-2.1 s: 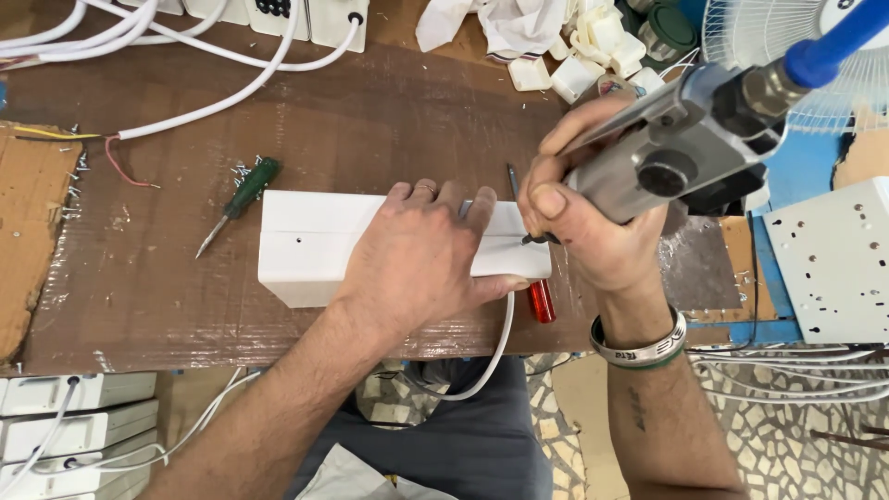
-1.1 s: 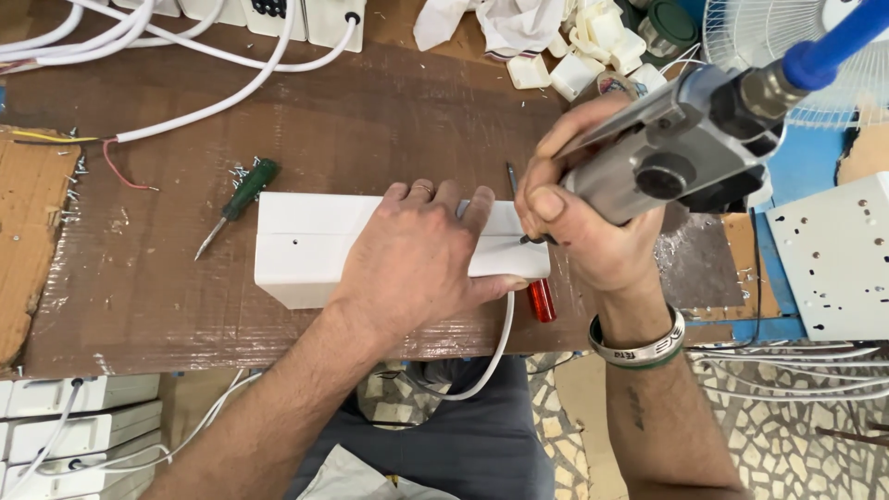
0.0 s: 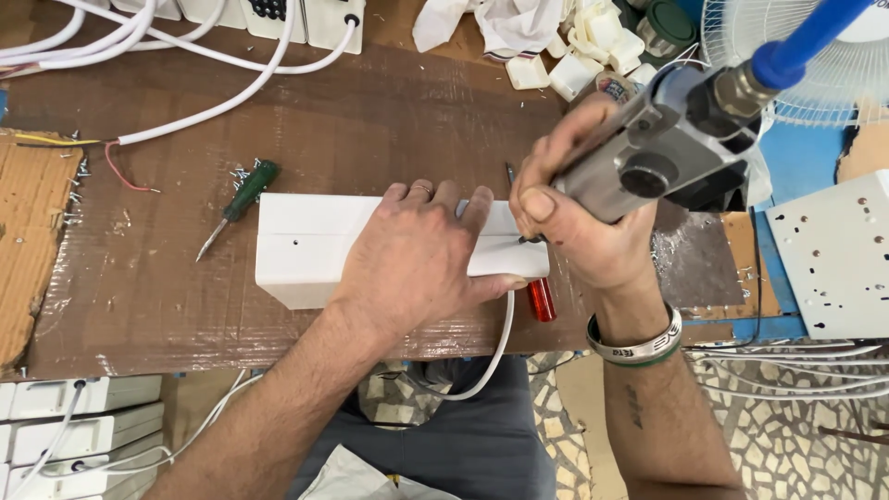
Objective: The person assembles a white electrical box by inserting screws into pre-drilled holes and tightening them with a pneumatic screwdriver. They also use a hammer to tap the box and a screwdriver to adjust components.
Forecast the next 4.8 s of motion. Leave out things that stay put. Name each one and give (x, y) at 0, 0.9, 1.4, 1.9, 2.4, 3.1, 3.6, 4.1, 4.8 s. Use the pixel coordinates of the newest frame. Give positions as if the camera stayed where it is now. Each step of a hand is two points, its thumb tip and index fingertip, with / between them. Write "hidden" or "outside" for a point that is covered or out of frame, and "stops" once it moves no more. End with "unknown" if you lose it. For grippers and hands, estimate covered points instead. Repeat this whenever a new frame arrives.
silver pneumatic screwdriver with blue hose: (642, 157) (639, 144) (649, 142) (650, 138) (610, 131) (583, 249) (644, 290) (652, 297) (700, 329)
left hand: (524, 279)/(462, 200) (523, 280)/(465, 200) (523, 278)/(464, 198) (511, 274)/(463, 192) (508, 274)/(473, 188) (489, 272)/(435, 190) (187, 151)/(194, 162) (219, 175)/(214, 175) (161, 188)/(152, 190)
right hand: (522, 204)/(559, 158) (525, 189)/(562, 152) (531, 186)/(567, 148) (545, 169)/(570, 115) (513, 153)/(550, 106) (554, 242)/(559, 243) (609, 288)/(607, 256) (615, 289)/(603, 263) (670, 329)/(653, 274)

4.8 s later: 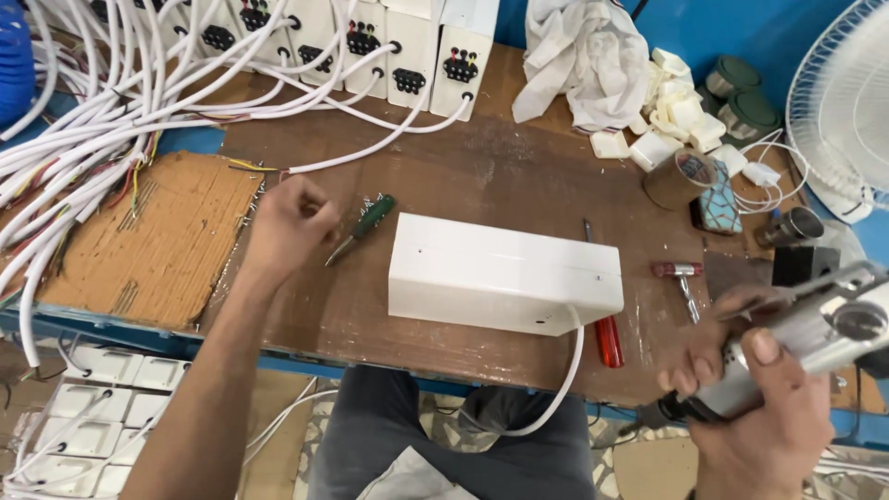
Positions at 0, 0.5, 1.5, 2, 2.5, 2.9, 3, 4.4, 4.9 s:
silver pneumatic screwdriver with blue hose: (785, 347) (762, 308) (661, 274) (505, 121) (501, 124) (484, 120) (489, 120) (520, 167) (517, 173)
small screw: hidden (505, 366) (473, 340) (436, 251) (432, 249) hidden hidden hidden hidden
left hand: (331, 213)/(325, 215) (497, 388)/(502, 375) (471, 354)/(458, 286) (427, 261)/(413, 198) (418, 249)/(417, 204) (493, 293)/(442, 226) (490, 282)/(447, 221) (472, 262)/(443, 224) (471, 262)/(441, 220)
right hand: (755, 343)/(739, 300) (749, 283)/(708, 251) (607, 261)/(591, 228) (449, 131)/(441, 103) (443, 148)/(437, 114) (415, 167)/(413, 132) (422, 169)/(416, 136) (433, 183)/(448, 150) (434, 187)/(459, 166)

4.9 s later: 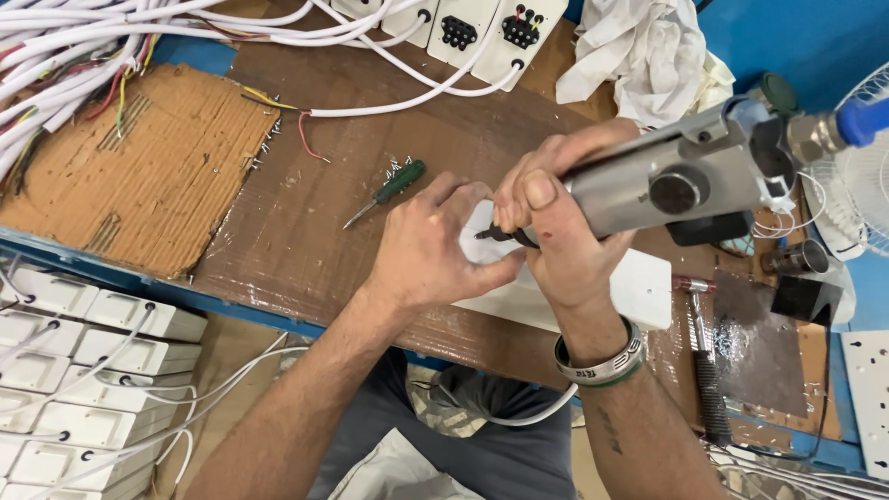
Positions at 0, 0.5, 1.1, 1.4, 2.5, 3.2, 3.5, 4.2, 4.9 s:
silver pneumatic screwdriver with blue hose: (642, 183) (634, 167) (635, 177) (629, 156) (621, 147) (618, 124) (627, 143) (616, 139) outside
left hand: (510, 258)/(485, 204) (513, 254)/(480, 206) (509, 252)/(483, 199) (509, 253)/(481, 198) (506, 250)/(480, 196) (509, 248)/(480, 201) (508, 247)/(480, 203) (508, 247)/(479, 203) (450, 211)/(456, 188)
right hand: (528, 178)/(565, 158) (523, 168)/(557, 152) (531, 168)/(574, 104) (529, 158)/(567, 106) (526, 153)/(557, 108) (525, 138)/(550, 87) (528, 152)/(562, 97) (506, 145)/(533, 103) (823, 171)/(827, 149)

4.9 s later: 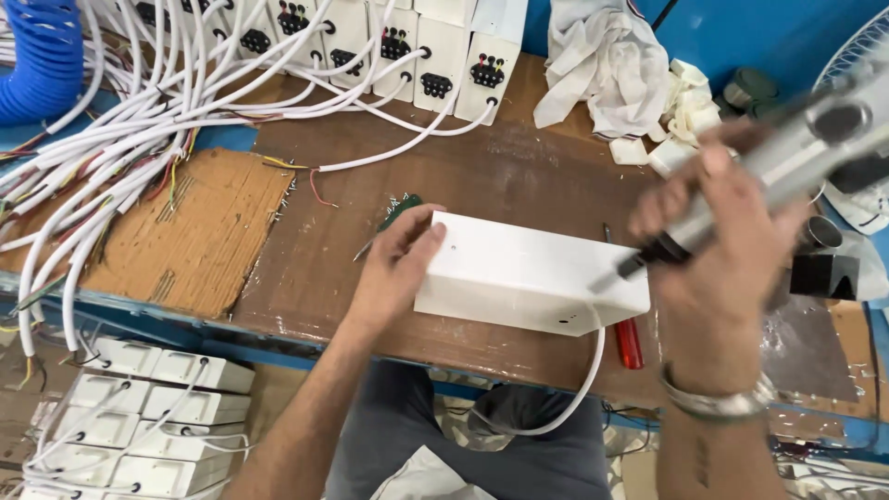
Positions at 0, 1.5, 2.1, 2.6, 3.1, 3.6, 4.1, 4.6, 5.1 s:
white electrical box: (531, 275) (522, 322) (496, 360) (501, 335) (518, 299) (521, 297) (525, 299) (525, 285) (519, 283)
silver pneumatic screwdriver with blue hose: (764, 174) (675, 333) stops
left hand: (438, 235)/(443, 216) (400, 281)/(424, 263) (404, 313)/(416, 327) (433, 340)/(421, 279) (454, 344)/(433, 265) (505, 336)/(466, 247) (540, 341)/(504, 251) (543, 325)/(500, 242) (607, 335)/(552, 247)
right hand: (707, 150)/(714, 132) (657, 324)/(606, 299) (610, 350)/(583, 376) (592, 366)/(591, 335) (572, 367)/(607, 296) (578, 360)/(610, 278) (570, 355)/(606, 277) (571, 335)/(610, 265) (704, 342)/(736, 334)

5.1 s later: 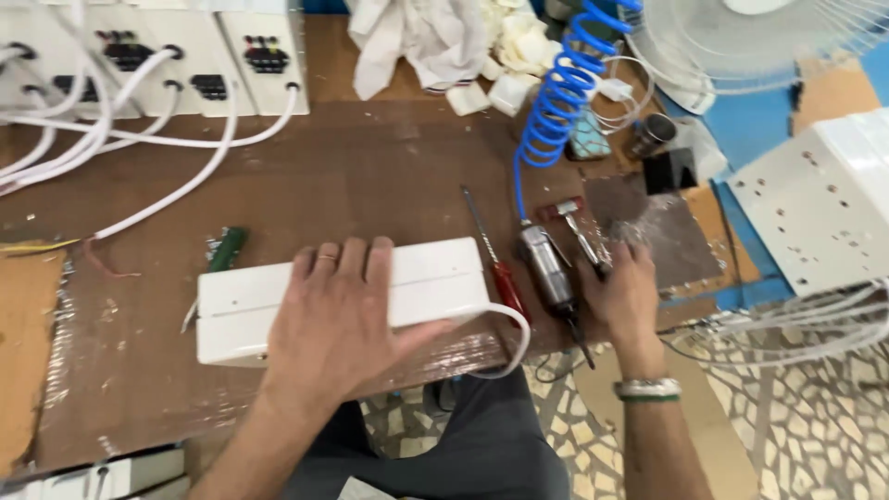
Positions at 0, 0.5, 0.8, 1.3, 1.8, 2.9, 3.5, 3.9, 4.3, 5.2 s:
red-tipped hammer with black grip: (597, 264) (595, 293) (536, 319) (526, 315) (510, 322) (573, 284) (528, 321) (529, 316) (520, 321) (290, 208)
left hand: (459, 320)/(372, 244) (450, 324)/(370, 246) (445, 325)/(364, 247) (444, 325)/(363, 249) (443, 321)/(360, 252) (423, 321)/(341, 257) (438, 321)/(347, 254) (434, 324)/(347, 251) (433, 323)/(344, 253) (420, 324)/(332, 266)
right hand: (584, 267)/(610, 249) (594, 297)/(559, 313) (536, 326)/(512, 349) (521, 331)/(507, 347) (511, 323)/(493, 357) (555, 295)/(551, 308) (528, 322)/(506, 339) (524, 322)/(505, 338) (512, 326)/(499, 346) (312, 199)/(308, 195)

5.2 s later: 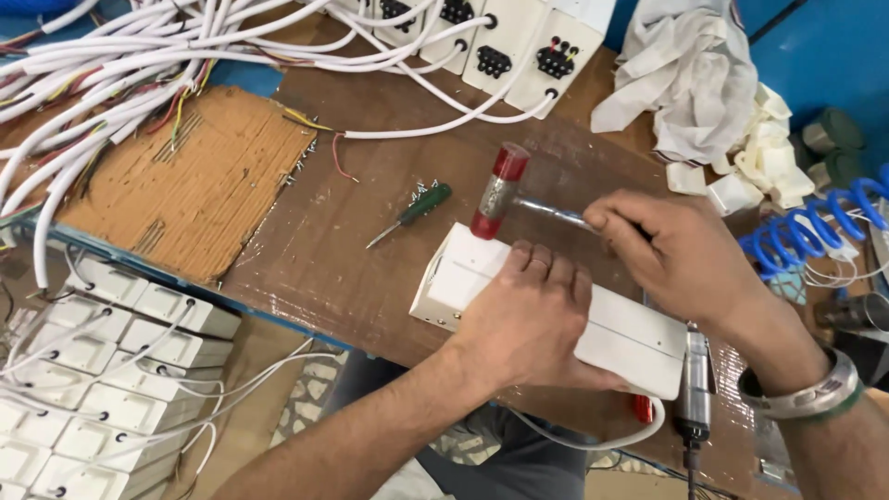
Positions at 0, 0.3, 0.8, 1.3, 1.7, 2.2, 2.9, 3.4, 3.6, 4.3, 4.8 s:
white electrical box: (549, 312) (550, 315) (548, 317) (546, 312) (543, 312) (542, 354) (482, 408) (467, 395) (470, 395) (465, 392) (498, 382)
red-tipped hammer with black grip: (583, 221) (585, 205) (585, 202) (696, 223) (740, 323) (777, 317) (590, 268) (539, 246) (509, 257) (525, 276) (603, 273)
left hand: (626, 380)/(559, 280) (628, 378)/(561, 284) (631, 378)/(557, 287) (630, 385)/(554, 286) (619, 379)/(580, 278) (594, 434)/(585, 320) (528, 455)/(510, 369) (524, 444)/(501, 367) (526, 443)/(503, 370) (521, 436)/(492, 368) (552, 418)/(526, 341)
right hand: (604, 222)/(595, 216) (598, 202)/(587, 238) (598, 202)/(596, 239) (712, 229)/(703, 270) (764, 338)/(756, 347) (771, 334)/(769, 365) (582, 288)/(585, 324) (535, 259)/(529, 282) (506, 271)/(525, 291) (519, 290)/(527, 300) (591, 288)/(600, 285)

